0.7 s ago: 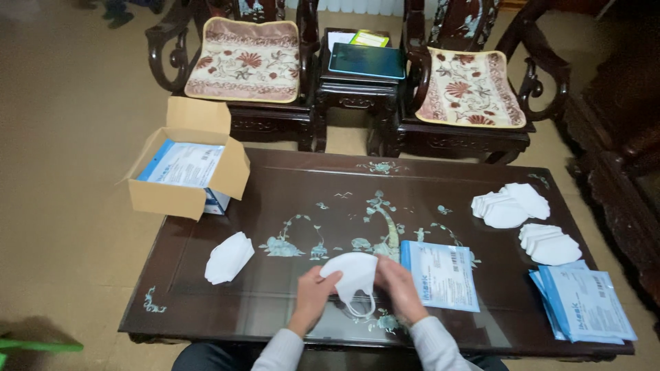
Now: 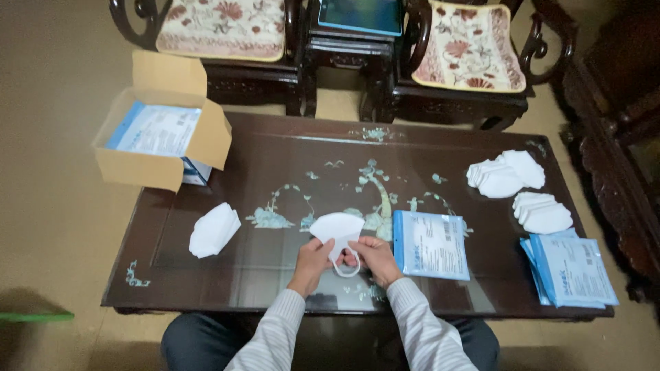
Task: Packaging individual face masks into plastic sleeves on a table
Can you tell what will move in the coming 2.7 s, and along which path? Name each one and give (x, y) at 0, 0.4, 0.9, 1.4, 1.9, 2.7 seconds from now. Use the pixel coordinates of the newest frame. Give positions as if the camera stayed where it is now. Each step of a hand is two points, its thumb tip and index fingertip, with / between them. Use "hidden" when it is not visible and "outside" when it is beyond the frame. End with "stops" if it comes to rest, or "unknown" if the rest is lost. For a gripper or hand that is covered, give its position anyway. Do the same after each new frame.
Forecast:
white folded face mask: (337, 232) (341, 228) (338, 248) (338, 245) (341, 247) (331, 251)
blue and white plastic sleeve: (431, 244) (431, 244) (431, 244) (431, 244) (432, 243) (364, 253)
left hand: (338, 240)/(336, 240) (335, 245)/(338, 244) (309, 226)/(334, 227) (338, 240)/(334, 240) (340, 243)/(338, 240) (328, 241)/(335, 251)
right hand: (346, 243)/(346, 243) (348, 244)/(348, 244) (351, 244)/(356, 237) (405, 235)/(408, 229) (406, 246)/(409, 247) (360, 254)/(361, 243)

